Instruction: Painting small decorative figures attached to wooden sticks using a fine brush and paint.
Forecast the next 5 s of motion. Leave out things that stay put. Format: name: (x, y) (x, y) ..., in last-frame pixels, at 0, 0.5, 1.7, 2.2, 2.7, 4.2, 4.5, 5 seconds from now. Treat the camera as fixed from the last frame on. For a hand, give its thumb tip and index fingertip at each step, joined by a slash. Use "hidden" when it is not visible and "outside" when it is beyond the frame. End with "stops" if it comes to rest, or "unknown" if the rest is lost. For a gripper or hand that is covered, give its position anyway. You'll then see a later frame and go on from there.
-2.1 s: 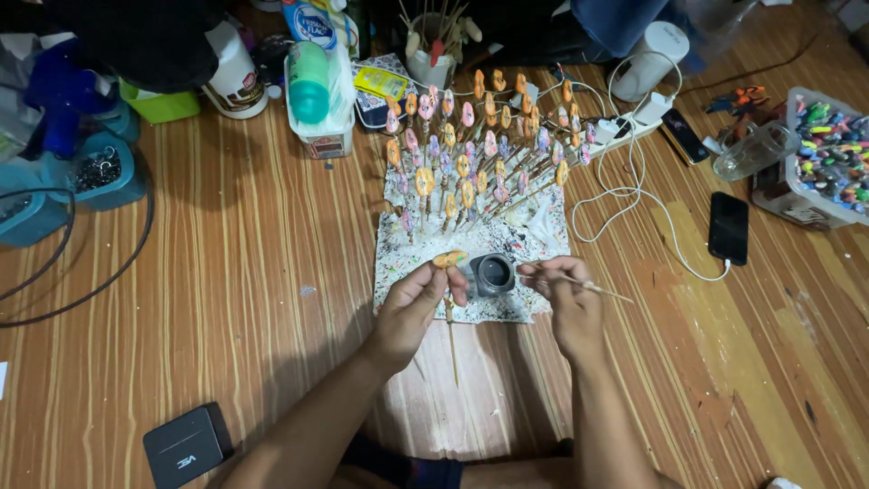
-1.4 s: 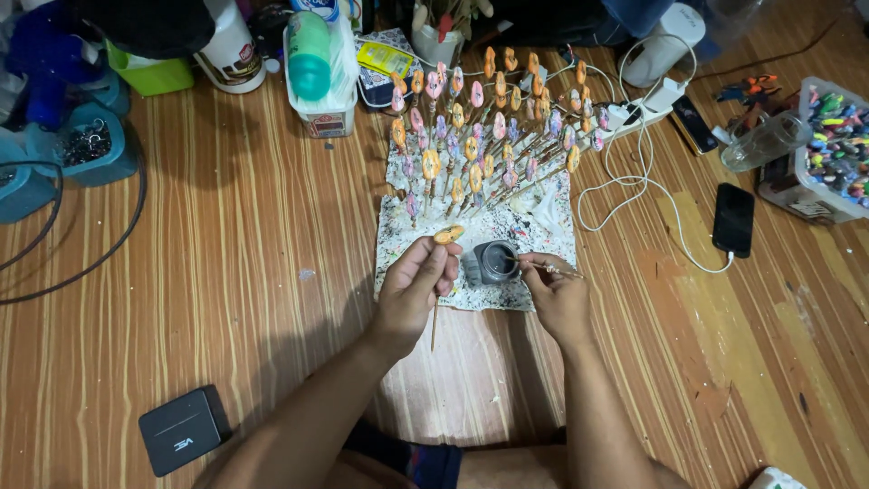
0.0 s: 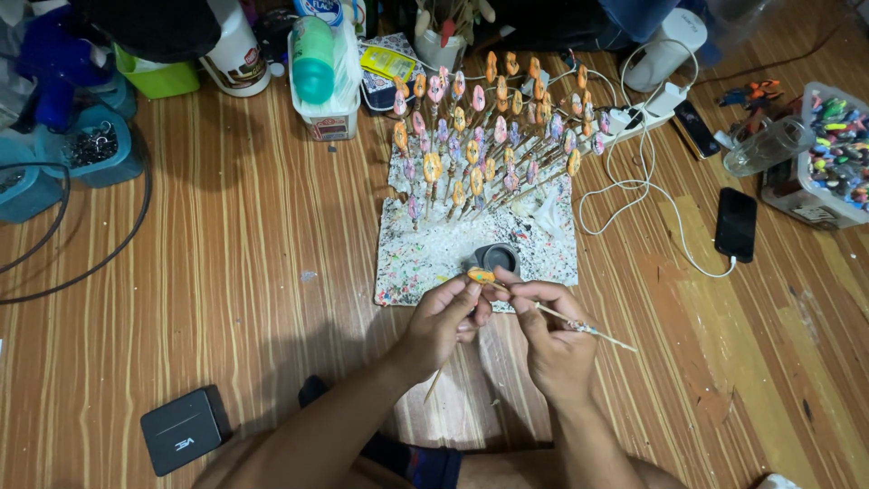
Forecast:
orange figure on a wooden stick: (479, 276) (481, 274) (480, 264) (451, 234) (442, 223) (448, 202) stops
thin wooden paint brush: (565, 319) (562, 321) (509, 334) (571, 290) (553, 283) stops
left hand: (473, 287)/(499, 297) (472, 285)/(497, 294) (483, 290)/(485, 270) (444, 261)/(447, 252) (437, 240)/(441, 231) (444, 227)/(444, 216) (442, 227)/(442, 214) (424, 250)/(423, 250)
right hand: (515, 305)/(515, 293) (512, 304)/(509, 290) (473, 309)/(468, 302) (542, 264)/(539, 256) (539, 264)/(533, 267) (540, 265)/(534, 271) (539, 265)/(532, 271) (533, 264)/(532, 262)

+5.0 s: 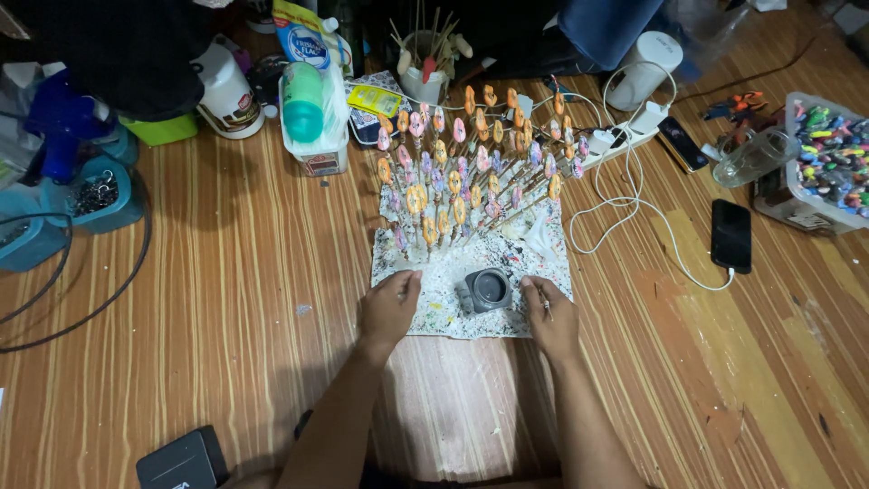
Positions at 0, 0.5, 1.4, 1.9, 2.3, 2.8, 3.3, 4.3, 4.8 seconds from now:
thin wooden paint brush: (543, 300) (511, 327) (520, 327) (522, 321) (523, 321) (518, 325) (521, 326) (530, 303) (552, 302)
right hand: (523, 283)/(523, 280) (471, 305)/(502, 269) (473, 306)/(495, 272) (478, 304)/(501, 271) (475, 307)/(497, 273) (478, 306)/(499, 271) (478, 306)/(498, 272) (503, 295)/(511, 265) (530, 287)/(529, 282)

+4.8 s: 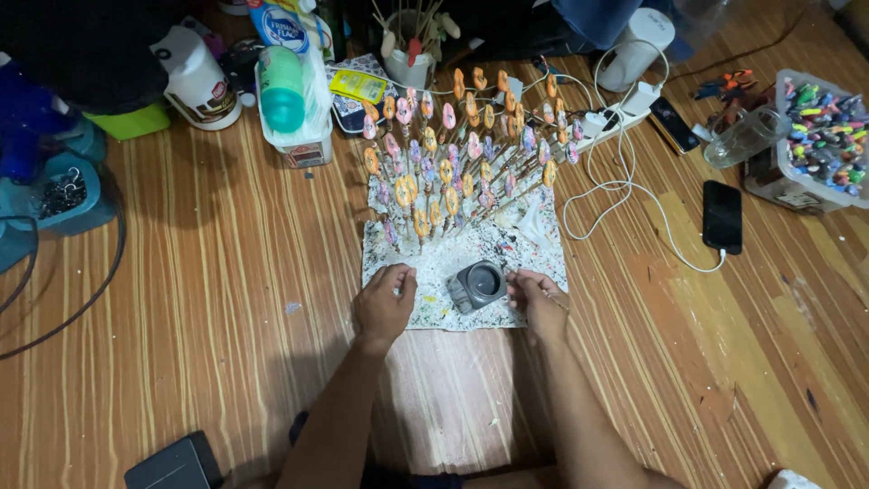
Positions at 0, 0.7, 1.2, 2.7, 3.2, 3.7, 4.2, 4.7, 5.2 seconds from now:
thin wooden paint brush: (545, 292) (553, 293) (580, 318) outside outside outside outside (502, 417) (532, 309)
purple figure on a wooden stick: hidden hidden hidden outside outside outside outside (502, 369) (456, 330)
left hand: (410, 275)/(409, 274) (410, 275)/(408, 274) (412, 293)/(412, 286) outside outside outside (591, 472)/(601, 454) (477, 400)/(487, 371) (452, 340)/(459, 332)
right hand: (523, 278)/(521, 272) (531, 281)/(528, 279) (551, 293)/(552, 299) outside outside outside outside/(701, 481) (479, 366)/(474, 361) (510, 299)/(497, 286)

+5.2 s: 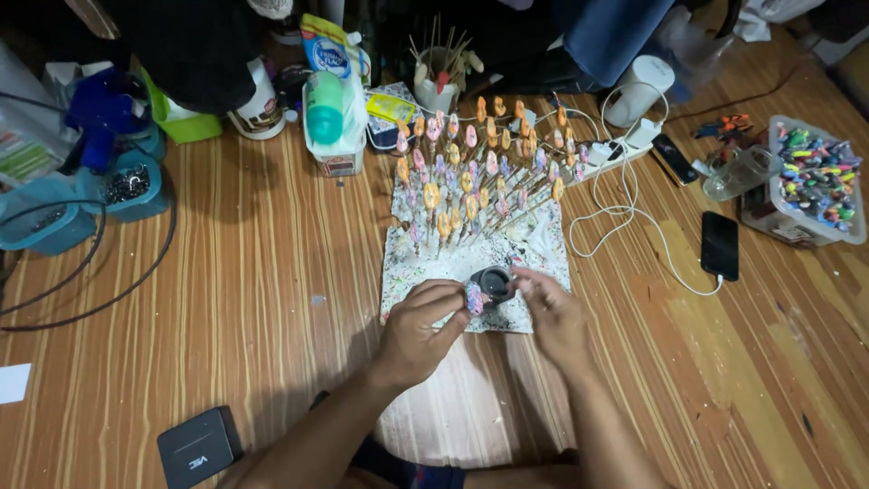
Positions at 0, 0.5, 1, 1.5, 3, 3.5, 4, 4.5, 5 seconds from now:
thin wooden paint brush: (538, 295) (557, 293) (540, 289) (539, 289) (570, 333) (567, 333) (572, 336) (570, 290) (544, 290)
purple figure on a wooden stick: (472, 297) (470, 290) (465, 278) (467, 281) (473, 312) (473, 312) (475, 310) (455, 283) (456, 276)
left hand: (468, 310)/(474, 304) (468, 305)/(472, 303) (458, 292)/(469, 295) (458, 293)/(471, 301) (475, 317)/(494, 309) (474, 317)/(491, 310) (475, 311)/(488, 317) (449, 296)/(469, 306) (447, 291)/(468, 297)
right hand: (518, 285)/(507, 274) (534, 288)/(528, 288) (522, 290)/(518, 286) (520, 293)/(516, 284) (519, 324)/(512, 310) (515, 324)/(510, 310) (524, 321)/(513, 311) (547, 281)/(541, 276) (520, 292)/(514, 285)

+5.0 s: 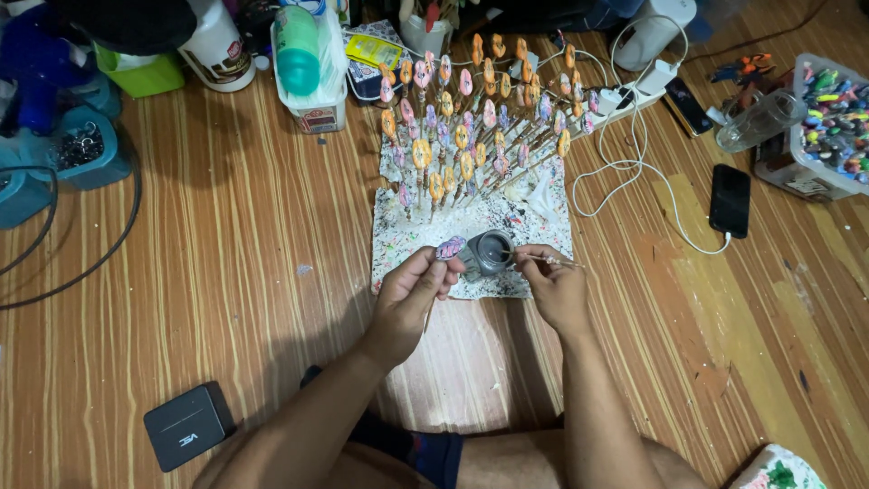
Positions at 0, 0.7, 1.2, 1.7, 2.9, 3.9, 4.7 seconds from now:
thin wooden paint brush: (545, 259) (538, 258) (585, 264) (565, 298) (548, 302) (558, 271) (550, 274)
purple figure on a wooden stick: (449, 249) (454, 248) (465, 265) (469, 282) (465, 261) (402, 202) (418, 208)
left hand: (440, 264)/(463, 270) (442, 265)/(463, 263) (454, 271)/(473, 269) (461, 278)/(475, 290) (458, 275)/(466, 259) (404, 224)/(404, 220) (411, 226)/(415, 220)
right hand: (519, 261)/(513, 254) (512, 259)/(509, 249) (569, 257)/(553, 255) (523, 303)/(515, 296) (502, 276)/(497, 262) (545, 246)/(534, 240) (536, 249)/(526, 242)

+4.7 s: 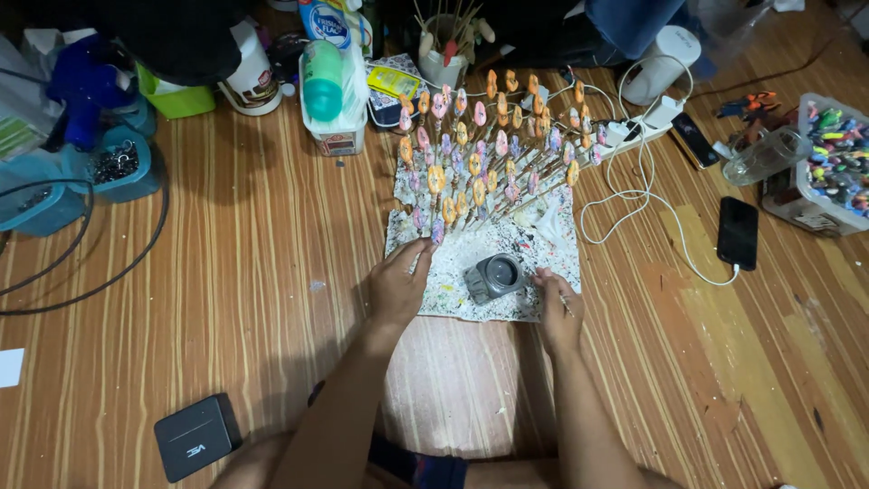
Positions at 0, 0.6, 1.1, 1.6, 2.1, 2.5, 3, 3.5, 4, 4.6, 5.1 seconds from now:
thin wooden paint brush: (562, 299) (559, 297) (560, 298) (570, 307) (569, 314) (597, 338) outside outside outside outside outside
purple figure on a wooden stick: (437, 232) (432, 226) (430, 228) (429, 228) (428, 227) (426, 251) stops
left hand: (430, 249)/(434, 243) (429, 244)/(430, 239) (427, 246)/(428, 241) (427, 248)/(427, 240) (425, 249)/(425, 241) (442, 285)/(432, 298) (570, 415)/(572, 392) outside outside outside (543, 398)/(548, 369)
right hand: (548, 274)/(538, 268) (548, 273)/(536, 269) (547, 273)/(536, 269) (552, 285)/(540, 274) (549, 297)/(542, 292) (573, 316)/(568, 316) outside/(698, 483) outside outside outside outside/(708, 484)

